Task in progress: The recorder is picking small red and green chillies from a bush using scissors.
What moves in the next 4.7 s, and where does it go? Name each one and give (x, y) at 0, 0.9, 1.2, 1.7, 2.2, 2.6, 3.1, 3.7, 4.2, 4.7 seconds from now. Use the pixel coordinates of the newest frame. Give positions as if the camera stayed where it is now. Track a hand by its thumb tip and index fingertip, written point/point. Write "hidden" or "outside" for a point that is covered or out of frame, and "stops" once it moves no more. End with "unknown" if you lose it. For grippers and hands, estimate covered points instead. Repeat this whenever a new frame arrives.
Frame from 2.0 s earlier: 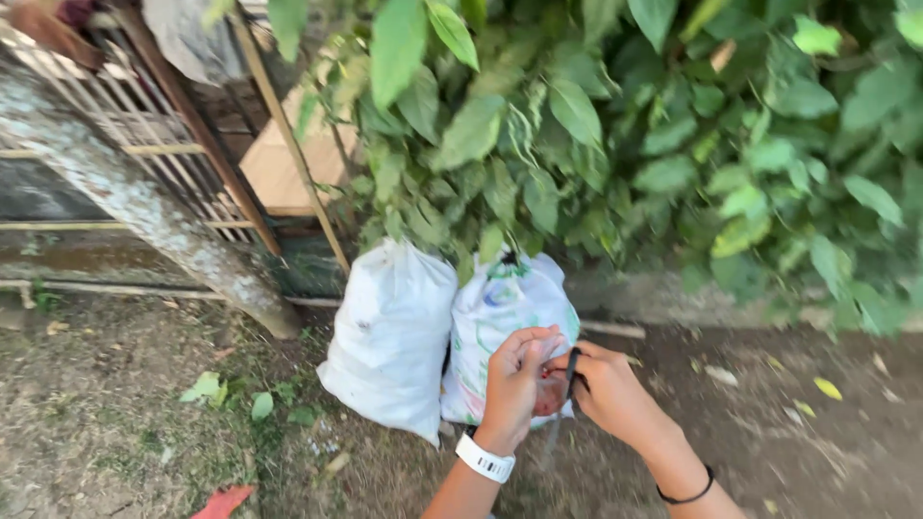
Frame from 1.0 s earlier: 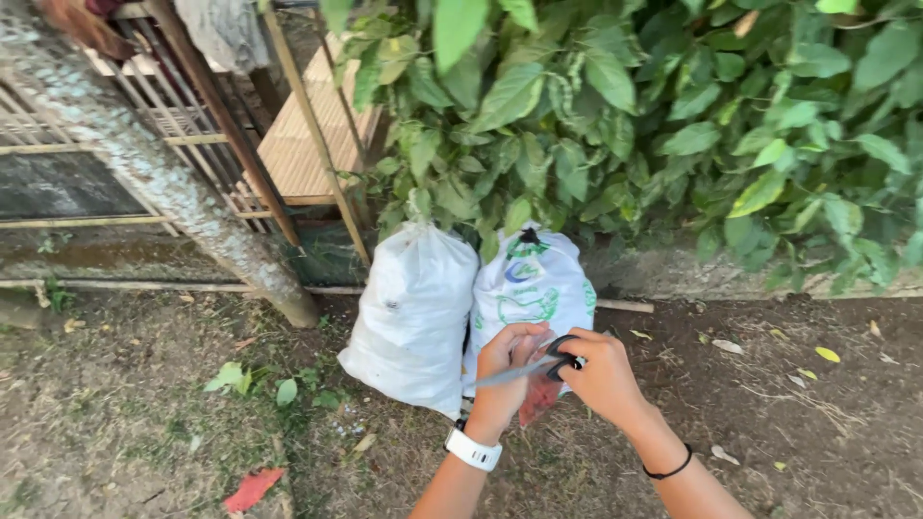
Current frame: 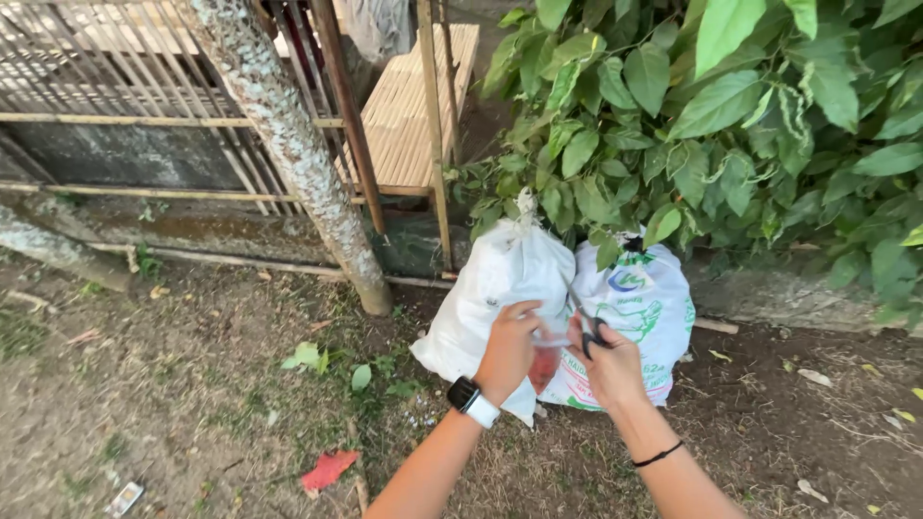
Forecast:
black-handled scissors: (584, 320) (564, 345) (524, 330) (496, 297) (524, 275) (549, 258) (502, 283) (485, 272) (492, 283) (487, 275)
small clear plastic bag of chillies: (545, 360) (514, 368) (491, 355) (472, 324) (493, 284) (506, 278) (483, 280) (455, 271) (459, 281) (446, 254)
left hand: (526, 340)/(542, 332) (495, 355)/(499, 338) (477, 344)/(485, 332) (468, 327)/(474, 306) (469, 276)/(475, 264) (500, 266)/(511, 263) (480, 271)/(493, 265) (442, 259)/(449, 260) (455, 261)/(466, 261) (445, 242)/(455, 247)
right hand: (583, 343)/(580, 318) (553, 346)/(540, 336) (523, 343)/(512, 339) (495, 311)/(488, 312) (518, 275)/(510, 275) (540, 261)/(530, 266) (494, 294)/(492, 286) (477, 277)/(471, 275) (483, 285)/(478, 281) (482, 264)/(473, 269)

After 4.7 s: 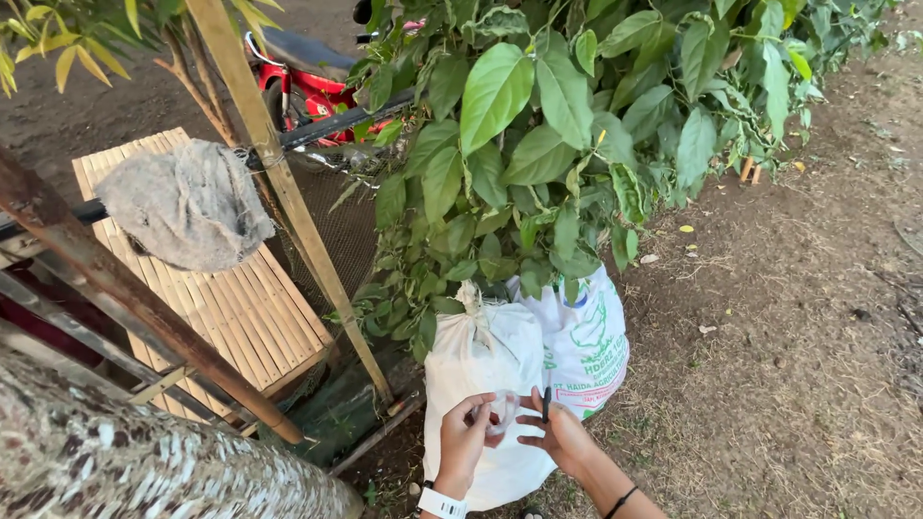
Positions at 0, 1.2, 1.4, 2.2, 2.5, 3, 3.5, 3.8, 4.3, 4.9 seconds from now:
black-handled scissors: (547, 394) (605, 339) (635, 311) (614, 268) (606, 265) (598, 260) (592, 253) (591, 253) (589, 248) (583, 239)
small clear plastic bag of chillies: (499, 415) (524, 368) (531, 352) (544, 253) (537, 257) (539, 251) (537, 259) (538, 258) (541, 260) (540, 267)
left hand: (487, 405)/(497, 399) (517, 325)/(524, 325) (531, 287)/(535, 291) (553, 205)/(540, 200) (550, 209)/(539, 206) (549, 207)/(542, 186) (545, 213)/(539, 208) (546, 213)/(542, 210) (549, 217)/(542, 214) (549, 225)/(545, 224)
right hand: (536, 390)/(520, 402) (610, 358)/(615, 383) (647, 317)/(653, 349) (636, 268)/(637, 302) (617, 262)/(624, 294) (603, 266)/(615, 291) (615, 253)/(607, 287) (609, 249)/(608, 285) (601, 248)/(606, 280) (598, 251)/(604, 283)

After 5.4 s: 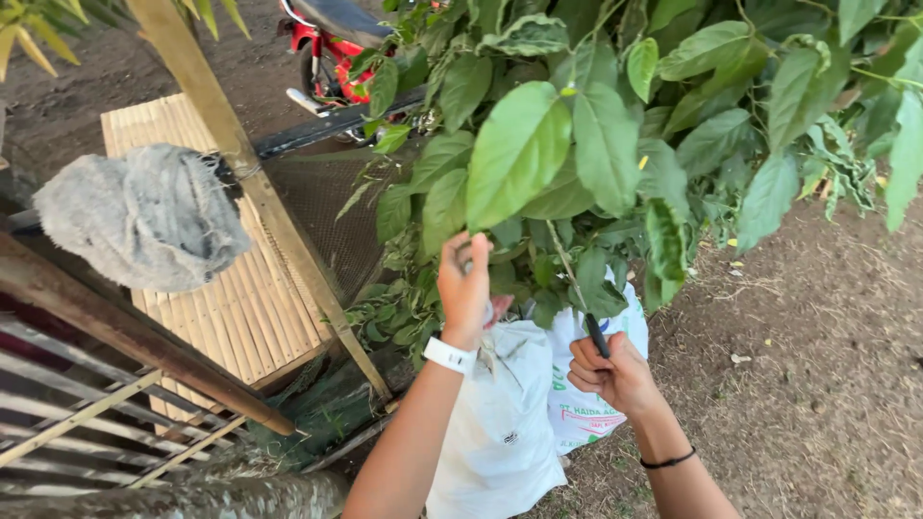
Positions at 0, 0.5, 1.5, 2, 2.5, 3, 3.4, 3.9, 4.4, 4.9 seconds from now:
black-handled scissors: (584, 306) (545, 272) (523, 258) (523, 251) (521, 251) (517, 244) (515, 243) (510, 238) (519, 263) (559, 303)
small clear plastic bag of chillies: (496, 307) (480, 303) (471, 313) (462, 312) (463, 315) (459, 314) (458, 312) (457, 312) (453, 324) (465, 349)
left hand: (481, 239)/(474, 234) (482, 238)/(479, 231) (472, 250)/(466, 241) (453, 248)/(456, 245) (447, 253)/(452, 247) (445, 251)/(450, 246) (446, 251)/(449, 245) (445, 253)/(449, 247) (442, 257)/(427, 248) (472, 288)/(452, 280)
right hand: (625, 329)/(612, 368) (585, 274)/(584, 319) (536, 263)/(574, 283) (542, 251)/(578, 273) (537, 247)/(574, 269) (535, 242)/(570, 262) (532, 238)/(568, 259) (527, 232)/(564, 250) (538, 261)/(570, 284) (584, 317)/(611, 339)

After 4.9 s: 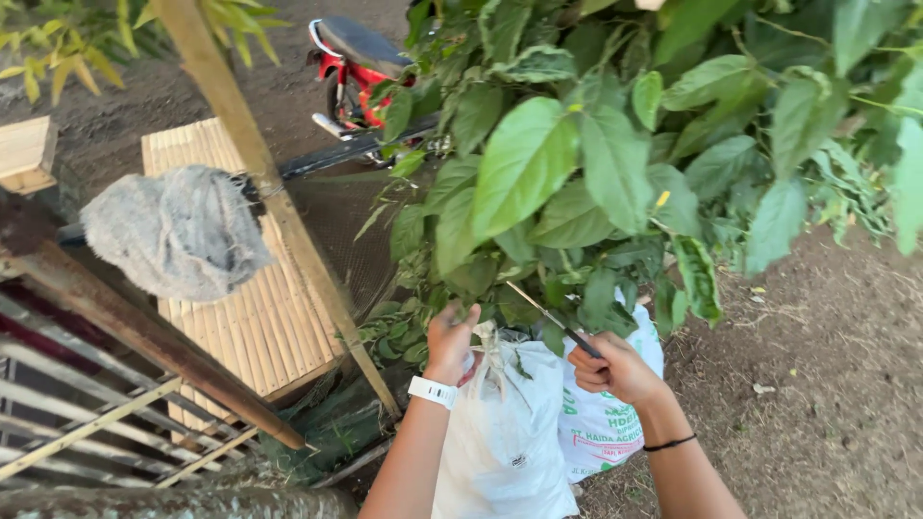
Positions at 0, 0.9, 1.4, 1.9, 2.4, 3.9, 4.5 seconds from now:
black-handled scissors: (560, 324) (604, 398) (611, 396) (612, 414) (584, 371) (560, 288) (560, 288)
small clear plastic bag of chillies: (469, 368) (575, 403) (560, 429) (514, 329) (516, 359) (492, 366) (492, 366)
left hand: (477, 307)/(459, 299) (602, 386)/(594, 383) (572, 373)/(569, 367) (510, 267)/(473, 257) (512, 302)/(505, 298) (493, 302)/(493, 303) (494, 304)/(494, 304)
right hand: (584, 338)/(611, 362) (591, 409)/(598, 404) (611, 413)/(618, 442) (617, 421)/(625, 451) (612, 375)/(608, 412) (578, 288)/(590, 324) (582, 284)/(587, 325)

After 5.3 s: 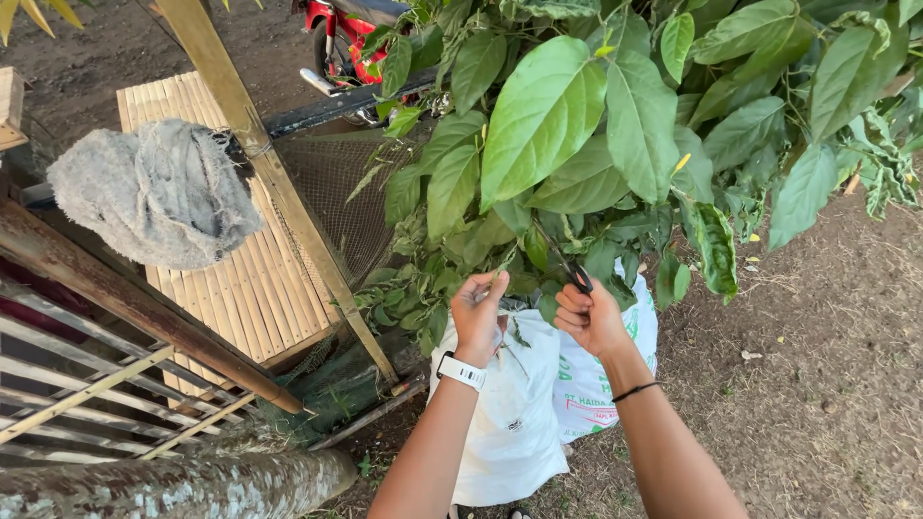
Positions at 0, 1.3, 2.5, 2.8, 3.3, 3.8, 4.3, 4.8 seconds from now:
black-handled scissors: (567, 264) (576, 267) (573, 268) (577, 270) (583, 269) (579, 258) (582, 263) (577, 297)
small clear plastic bag of chillies: (498, 334) (499, 338) (513, 344) (512, 342) (515, 342) (515, 342) (516, 344) (501, 373)
left hand: (501, 274)/(500, 278) (501, 281)/(499, 280) (507, 282)/(507, 282) (506, 281)/(506, 281) (511, 281)/(510, 282) (509, 282)/(508, 283) (510, 285)/(511, 284) (491, 315)/(493, 311)
right hand: (582, 270)/(593, 305) (599, 272)/(594, 308) (597, 276)/(589, 309) (602, 278)/(592, 312) (606, 276)/(595, 309) (601, 261)/(592, 296) (603, 269)/(600, 304) (604, 308)/(605, 342)

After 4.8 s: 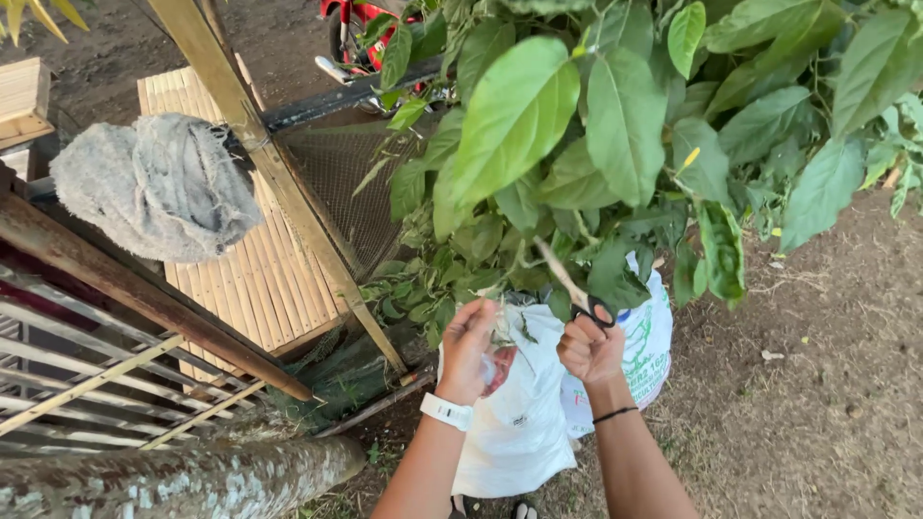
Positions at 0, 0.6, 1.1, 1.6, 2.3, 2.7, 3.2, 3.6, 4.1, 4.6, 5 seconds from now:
black-handled scissors: (577, 294) (567, 325) (585, 347) (623, 355) (648, 306) (630, 303) (623, 306) (620, 301) (635, 310) (665, 300) (673, 309)
small clear plastic bag of chillies: (496, 368) (455, 372) (485, 381) (529, 388) (563, 323) (583, 336) (586, 338) (594, 337) (593, 341) (626, 369) (610, 378)
small green chilli: hidden hidden hidden hidden hidden hidden hidden (570, 286) (567, 295) (626, 332) (617, 335)
left hand: (488, 309)/(490, 306) (450, 316)/(442, 301) (485, 329)/(491, 326) (547, 331)/(555, 336) (551, 261)/(550, 265) (558, 278)/(555, 279) (566, 282)/(569, 284) (576, 284)/(576, 286) (576, 295)/(575, 296) (632, 333)/(626, 332) (603, 345)/(601, 328)
right hand: (603, 306)/(603, 341) (593, 335)/(602, 370) (604, 362)/(606, 397) (656, 371)/(639, 407) (690, 310)/(680, 352) (665, 300)/(668, 343) (651, 299)/(658, 340) (642, 294)/(654, 334) (647, 320)/(666, 345) (644, 317)/(629, 312) (642, 332)/(634, 332)

